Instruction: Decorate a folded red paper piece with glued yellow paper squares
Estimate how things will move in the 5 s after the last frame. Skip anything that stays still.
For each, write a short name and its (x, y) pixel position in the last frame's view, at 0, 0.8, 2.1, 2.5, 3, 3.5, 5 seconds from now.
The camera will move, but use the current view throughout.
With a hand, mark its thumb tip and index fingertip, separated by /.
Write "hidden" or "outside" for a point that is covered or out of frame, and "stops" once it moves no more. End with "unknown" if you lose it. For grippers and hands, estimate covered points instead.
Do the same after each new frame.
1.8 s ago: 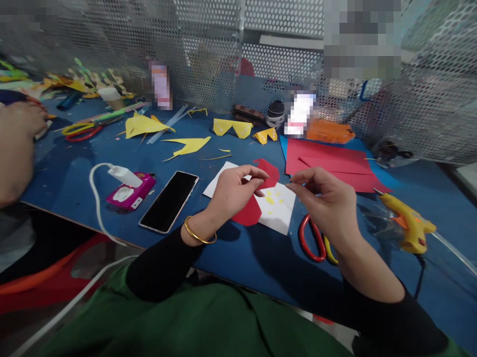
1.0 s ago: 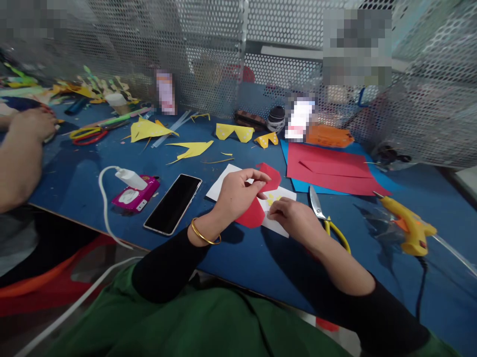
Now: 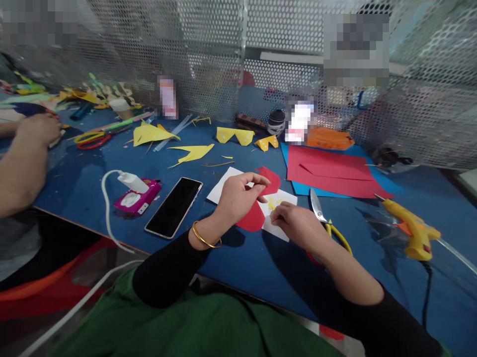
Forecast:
folded red paper piece: (258, 201) (266, 214) (266, 213) (266, 211) (267, 214) (267, 222) (267, 221)
small yellow paper square: hidden (283, 201) (284, 199) (293, 195) (287, 200) (287, 200) (284, 196)
left hand: (265, 185)/(268, 186) (281, 201)/(282, 204) (282, 200)/(283, 204) (273, 201)/(278, 201) (282, 201)/(270, 194) (283, 204)/(285, 202) (282, 202)/(286, 202)
right hand: (279, 220)/(275, 224) (287, 200)/(287, 206) (287, 198)/(288, 204) (292, 196)/(295, 204) (289, 197)/(292, 205) (292, 199)/(293, 205) (297, 196)/(292, 195)

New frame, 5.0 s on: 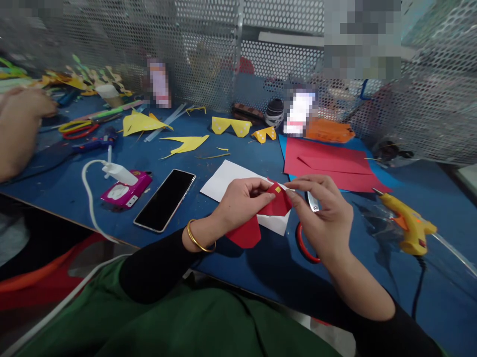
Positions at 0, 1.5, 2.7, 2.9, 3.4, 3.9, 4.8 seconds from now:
small yellow paper square: (278, 189) (277, 187) (278, 187) (274, 183) (274, 181) (274, 180) hidden
left hand: (276, 196)/(280, 196) (275, 194)/(281, 193) (276, 194)/(281, 193) (273, 190)/(279, 186) (272, 190)/(279, 184) (272, 188)/(277, 181) (275, 181)/(269, 193)
right hand: (292, 189)/(287, 188) (282, 192)/(281, 188) (293, 191)/(290, 186) (291, 205)/(291, 174) (279, 212)/(273, 183) (284, 189)/(289, 178) (278, 196)/(283, 181)

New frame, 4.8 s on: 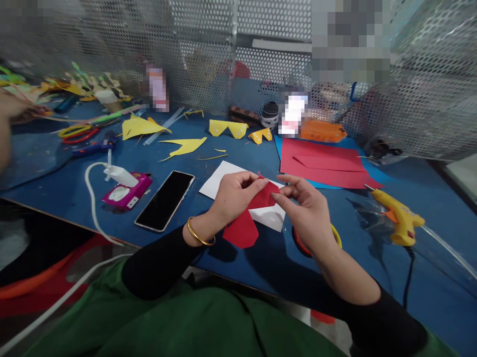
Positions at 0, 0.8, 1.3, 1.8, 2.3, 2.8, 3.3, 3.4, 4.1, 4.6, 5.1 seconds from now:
yellow hot glue gun: (399, 214) (399, 214) (399, 214) (408, 220) (427, 232) (322, 214) (313, 220) stops
left hand: (270, 179)/(265, 191) (269, 188)/(269, 193) (270, 188)/(271, 192) (269, 188)/(270, 192) (271, 188)/(269, 193) (269, 188)/(270, 195) (271, 192)/(273, 198) stops
right hand: (273, 193)/(278, 180) (423, 225)/(422, 222) (396, 213)/(406, 233) unknown

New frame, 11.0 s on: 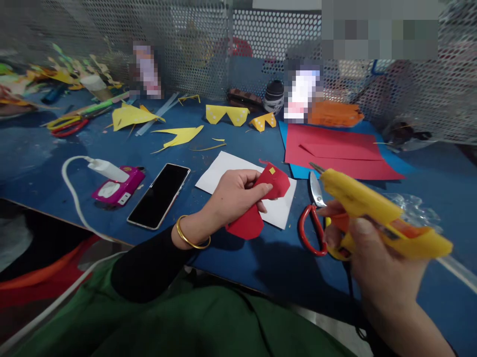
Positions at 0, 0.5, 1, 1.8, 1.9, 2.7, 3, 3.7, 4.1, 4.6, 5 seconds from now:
folded red paper piece: (257, 202) (253, 193) (252, 195) (252, 190) (251, 189) (251, 190) (251, 190) (250, 189) (250, 190) (251, 192) (253, 194)
yellow hot glue gun: (374, 213) (388, 218) (429, 208) (422, 212) stops
small yellow paper square: (272, 171) (263, 159) (264, 162) (262, 158) (260, 157) (261, 158) (261, 158) (260, 157) (261, 158) (262, 160) (266, 163)
small yellow paper square: hidden hidden hidden hidden hidden hidden hidden (280, 189) (279, 189) (278, 187) (292, 179)
left hand: (273, 186)/(273, 193) (268, 176)/(267, 181) (268, 178)/(269, 183) (264, 174)/(265, 178) (263, 173)/(264, 177) (266, 174)/(265, 178) (265, 173)/(266, 177) (263, 173)/(264, 177) (264, 175)/(265, 181) (265, 176)/(266, 181) (267, 179)/(269, 185)
right hand: (345, 211)/(332, 207) (379, 228)/(372, 227) (415, 204)/(435, 226) unknown

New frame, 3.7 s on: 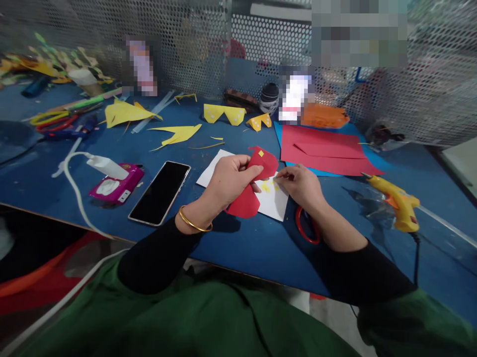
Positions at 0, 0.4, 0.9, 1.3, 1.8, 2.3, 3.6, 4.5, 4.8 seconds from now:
folded red paper piece: (252, 183) (252, 185) (253, 186) (255, 188) (262, 200) stops
small yellow paper square: (261, 154) (262, 155) (263, 156) (267, 159) (279, 173) stops
small yellow paper square: (277, 185) (275, 185) (275, 184) (289, 174) (283, 184) (281, 184) stops
left hand: (264, 168)/(265, 172) (265, 170)/(266, 175) (266, 171)/(266, 176) (268, 174)/(269, 180) (279, 187)/(277, 194) (280, 187)/(274, 198) (277, 183)/(279, 194) stops
right hand: (277, 179)/(275, 179) (275, 180)/(275, 181) (277, 180)/(277, 182) (290, 173)/(290, 176) (287, 183)/(288, 189) (286, 183)/(286, 189) (287, 183)/(283, 183) stops

